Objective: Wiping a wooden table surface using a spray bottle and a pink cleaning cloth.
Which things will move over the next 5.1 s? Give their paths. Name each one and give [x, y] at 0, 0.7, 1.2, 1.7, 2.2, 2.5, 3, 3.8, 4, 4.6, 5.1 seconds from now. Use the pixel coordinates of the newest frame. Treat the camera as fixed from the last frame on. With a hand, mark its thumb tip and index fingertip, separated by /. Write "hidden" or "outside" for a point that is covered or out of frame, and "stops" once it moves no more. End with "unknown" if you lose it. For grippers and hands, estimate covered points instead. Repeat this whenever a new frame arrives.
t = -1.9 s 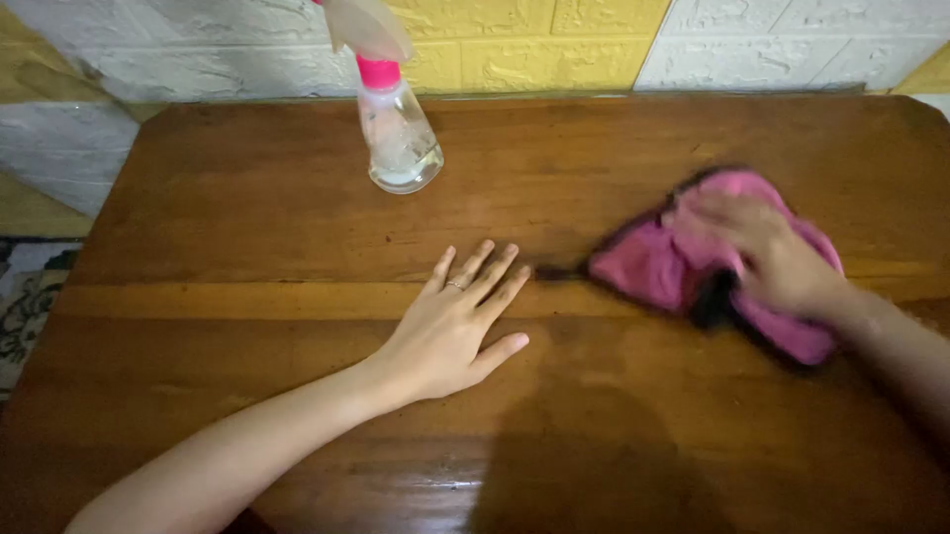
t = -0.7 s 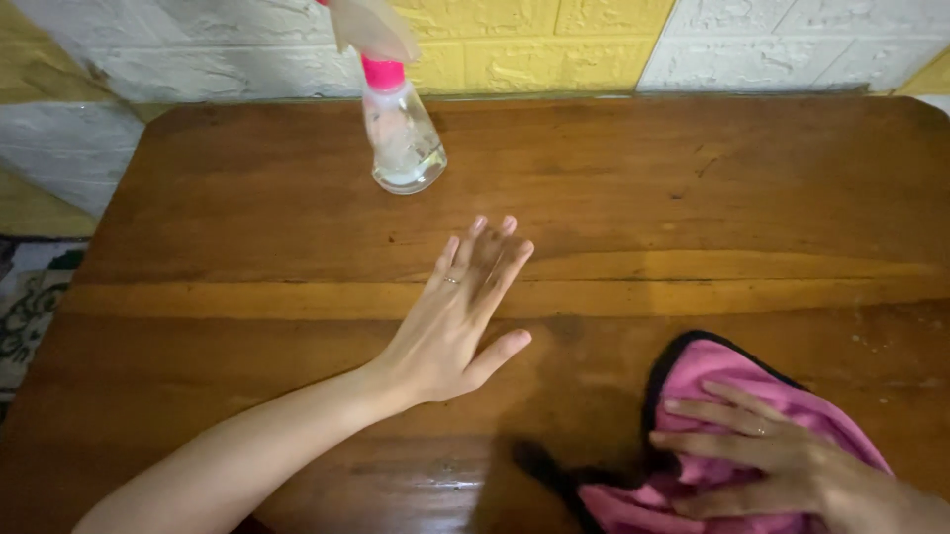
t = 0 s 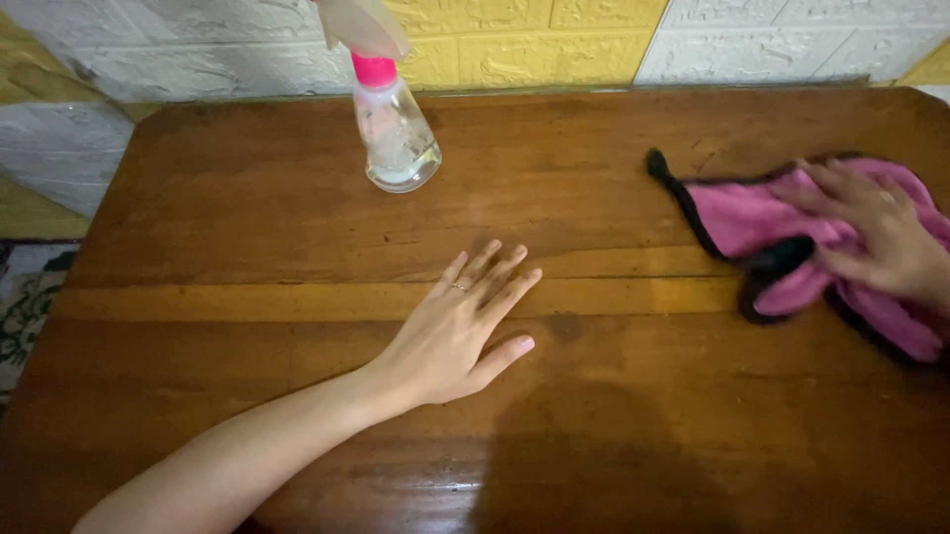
pink cloth with black trim: [816, 245] [607, 227] [705, 447] [888, 313] [871, 158] [769, 143] [577, 170] [877, 148] [798, 149] [582, 257] [906, 245]
left hand: [529, 344]/[530, 267] [530, 342]/[529, 253] [524, 346]/[528, 263] [526, 349]/[528, 282] [525, 348]/[526, 284] [520, 347]/[524, 282] [519, 347]/[523, 283] [519, 347]/[523, 282] [517, 344]/[520, 279] [506, 319]/[523, 267] [465, 308]/[465, 255]
right hand: [812, 250]/[788, 185] [592, 268]/[555, 191] outside/[647, 460] [896, 308]/[913, 248] [852, 145]/[889, 122] [725, 137]/[744, 117] [573, 183]/[536, 147] [859, 118]/[934, 106] [746, 121]/[792, 92] [559, 288]/[550, 210] [873, 244]/[889, 194]

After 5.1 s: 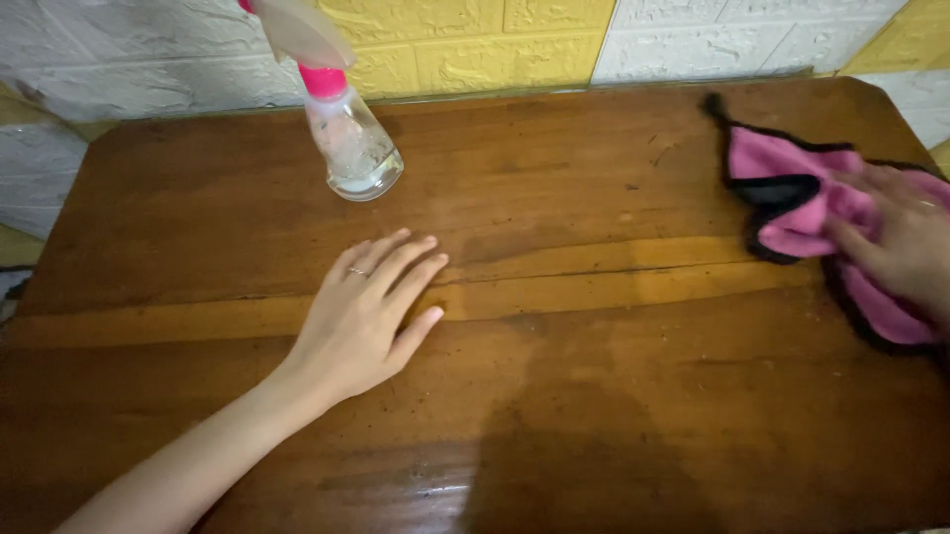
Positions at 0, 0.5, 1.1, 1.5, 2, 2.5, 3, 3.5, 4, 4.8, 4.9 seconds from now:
pink cloth with black trim: [853, 223] [815, 286] [450, 374] [491, 422] [835, 329] [716, 388] [583, 455] [509, 221] [464, 158] [397, 438] [386, 447]
clear spray bottle with pink collar: [341, 113] [341, 113] [341, 113] [341, 113] [341, 113] [341, 113] [341, 113] [341, 113] [341, 113] [458, 76] [500, 84]
left hand: [436, 308]/[433, 256] [339, 306]/[324, 257] [321, 309]/[322, 258] [331, 303]/[322, 261] [326, 300]/[318, 258] [330, 300]/[321, 257] [330, 299]/[322, 258] [326, 302]/[318, 260] [334, 182]/[270, 118] [497, 28]/[476, 11] [543, 38]/[523, 3]
right hand: [823, 224]/[835, 176] [765, 290]/[795, 235] [417, 439]/[382, 362] [499, 498]/[433, 434] [819, 360]/[801, 307] unknown

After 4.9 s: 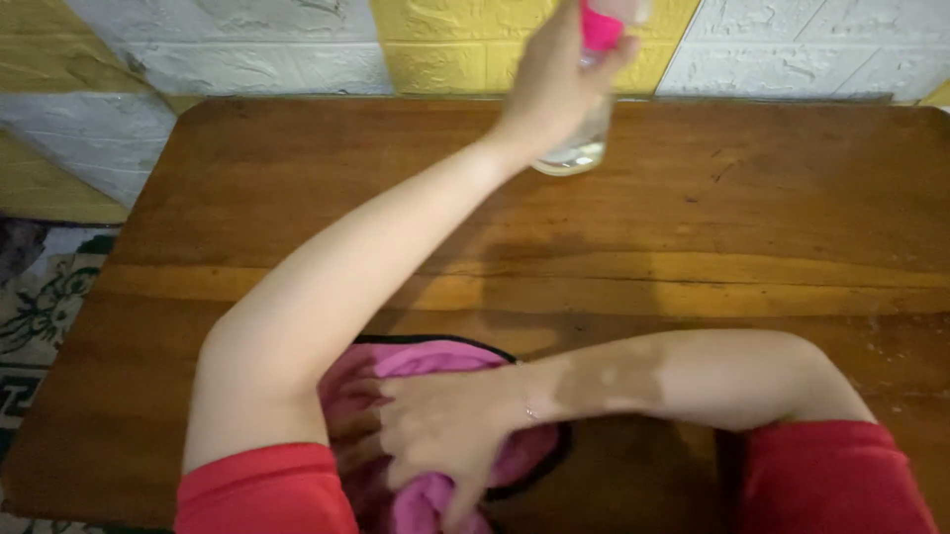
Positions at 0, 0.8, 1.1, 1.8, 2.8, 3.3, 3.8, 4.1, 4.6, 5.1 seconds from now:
pink cloth with black trim: [430, 430] [443, 130] [398, 173] [480, 369] [523, 435] [482, 304] [424, 148] [372, 143] [313, 214] [373, 338]
clear spray bottle with pink collar: [586, 82] [651, 112] [648, 116] [646, 123] stops
left hand: [638, 37]/outside [706, 94]/[671, 48] [703, 99]/[674, 53] [554, 254]/[535, 196] [492, 505]/[513, 426] [494, 353]/[465, 253] [422, 153]/[403, 101] [363, 145]/[343, 93] [300, 244]/[278, 166] [409, 387]/[345, 265]
right hand: [451, 527]/[369, 496] [409, 136]/[430, 83] [377, 214]/[362, 147] [507, 401]/[442, 351] [571, 509]/[523, 431] [500, 333]/[478, 267] [422, 134]/[452, 83] [372, 145]/[398, 85] [315, 237]/[310, 159] [353, 341]/[348, 264]

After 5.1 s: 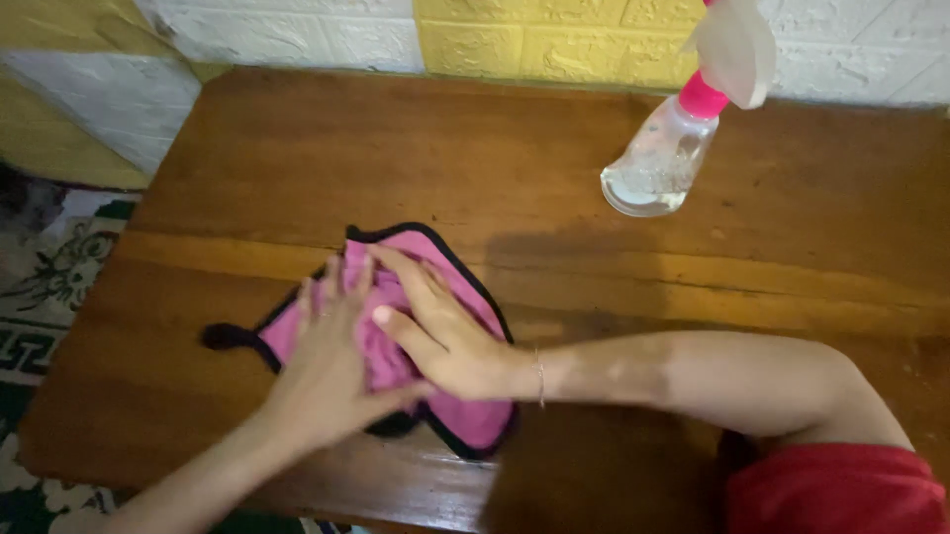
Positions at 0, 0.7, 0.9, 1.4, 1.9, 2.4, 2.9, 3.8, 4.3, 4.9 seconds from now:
pink cloth with black trim: [393, 334] [406, 149] [456, 127] [500, 275] [479, 383] [479, 153] [505, 149] [342, 382] [449, 145] [366, 180]
left hand: [426, 385]/[370, 258] [435, 163]/[401, 113] [482, 138]/[463, 88] [503, 302]/[530, 225] [551, 481]/[558, 353] [548, 176]/[530, 125] [554, 171]/[550, 130] [408, 417]/[400, 346] [508, 166]/[493, 120] [425, 193]/[407, 144]
right hand: [374, 336]/[373, 257] [630, 399]/[604, 345] [634, 378]/[615, 329] stops

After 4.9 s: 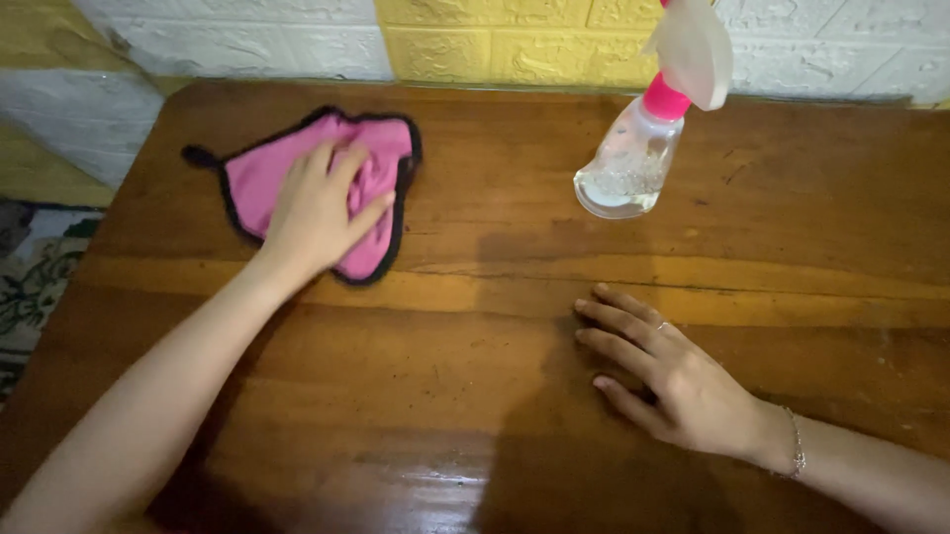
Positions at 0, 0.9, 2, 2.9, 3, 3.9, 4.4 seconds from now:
pink cloth with black trim: [324, 190] [184, 328] [246, 114] [167, 141] [170, 143] [435, 172] [177, 178]
left hand: [387, 200]/[365, 150] [266, 330]/[233, 271] [315, 123]/[293, 79] [214, 116]/[159, 100] [207, 113]/[150, 97] [479, 205]/[475, 158] [232, 171]/[194, 139]

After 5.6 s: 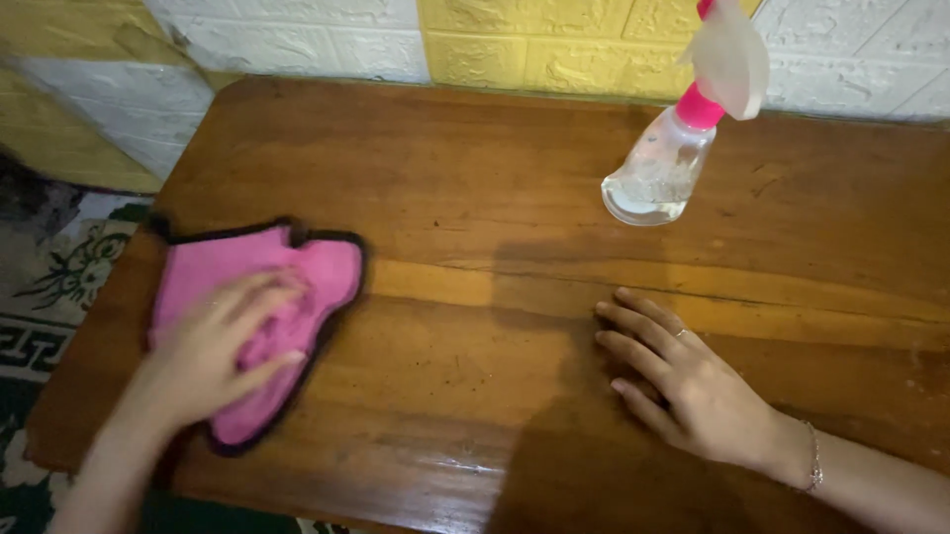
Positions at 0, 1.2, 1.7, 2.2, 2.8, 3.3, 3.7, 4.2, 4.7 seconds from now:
pink cloth with black trim: [252, 323] [420, 324] [212, 198] [437, 290] [471, 140] [470, 136] [505, 304] [488, 426] [431, 144]
left hand: [302, 364]/[298, 302] [425, 390]/[457, 332] [274, 192]/[226, 158] [483, 312]/[469, 255] [526, 169]/[513, 128] [529, 151]/[508, 99] [546, 363]/[555, 299] [430, 371]/[441, 327] [279, 208]/[262, 169]
right hand: [613, 388]/[600, 339] [612, 390]/[598, 340] [610, 390]/[597, 340] [614, 390]/[599, 338] [615, 391]/[600, 338] [615, 389]/[598, 338] [615, 390]/[608, 317] [509, 469]/[454, 356] [424, 164]/[427, 94]

